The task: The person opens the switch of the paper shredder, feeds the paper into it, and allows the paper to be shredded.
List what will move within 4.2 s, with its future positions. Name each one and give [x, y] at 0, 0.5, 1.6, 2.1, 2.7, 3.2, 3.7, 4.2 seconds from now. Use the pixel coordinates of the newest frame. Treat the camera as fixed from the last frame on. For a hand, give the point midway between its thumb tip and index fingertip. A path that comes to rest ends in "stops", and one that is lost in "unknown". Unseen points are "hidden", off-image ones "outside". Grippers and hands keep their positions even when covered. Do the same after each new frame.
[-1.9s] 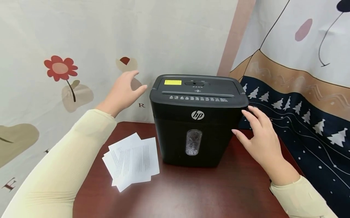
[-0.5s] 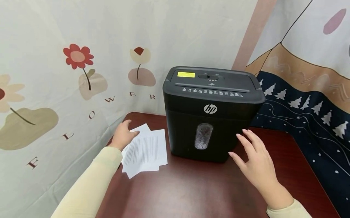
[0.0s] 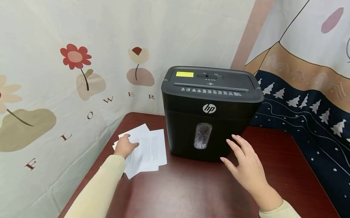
left hand: [128, 141] [130, 151] [133, 157] [133, 157] [133, 156] stops
right hand: [221, 149] [215, 152] [208, 158] unknown

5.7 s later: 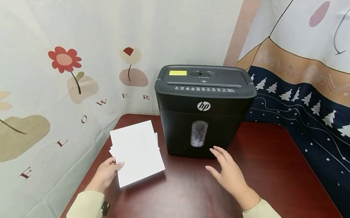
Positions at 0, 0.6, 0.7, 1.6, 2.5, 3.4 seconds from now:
printed white paper sheet: [137, 153] [139, 149] [139, 147] [163, 137] [189, 135] [203, 114]
left hand: [118, 164] [120, 159] [121, 158] [141, 147] [162, 140] [169, 122]
right hand: [204, 159] [205, 155] [205, 154] [212, 142] [206, 134] [217, 118]

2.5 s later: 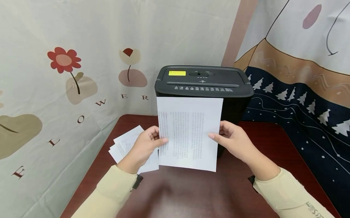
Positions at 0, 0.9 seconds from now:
printed white paper sheet: [189, 133] [203, 112]
left hand: [162, 139] [169, 121]
right hand: [205, 133] [216, 117]

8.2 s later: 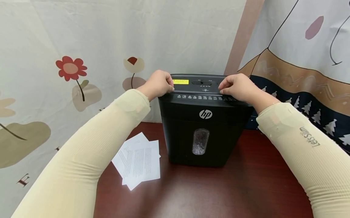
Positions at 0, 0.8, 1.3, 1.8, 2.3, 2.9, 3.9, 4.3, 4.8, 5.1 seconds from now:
left hand: [167, 89] [160, 83] [144, 89] [132, 105] [125, 127] [118, 145] [123, 154] [125, 159] stops
right hand: [216, 91] [217, 89] [214, 95] [214, 111] [212, 130] [205, 148] [199, 159] [198, 161] unknown

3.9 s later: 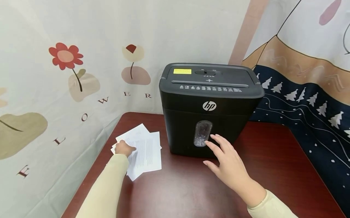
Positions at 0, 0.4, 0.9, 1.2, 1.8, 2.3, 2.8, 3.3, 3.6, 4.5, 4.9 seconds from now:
printed white paper sheet: [143, 153] [143, 152] [144, 151] [144, 151] [144, 150] [146, 151] [146, 150] [145, 152] [143, 153] [148, 148] [162, 147]
left hand: [124, 147] [125, 151] [125, 153] [126, 153] [126, 152] [124, 152] [125, 149] [124, 151] [121, 152] [125, 146] [137, 143]

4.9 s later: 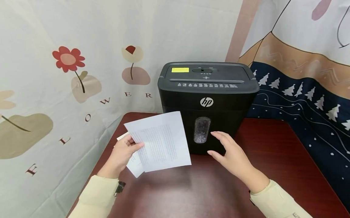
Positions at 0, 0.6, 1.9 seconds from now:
printed white paper sheet: [160, 141] [183, 142] [202, 122]
left hand: [138, 141] [160, 137] [174, 116]
right hand: [206, 144] [203, 139] [216, 125]

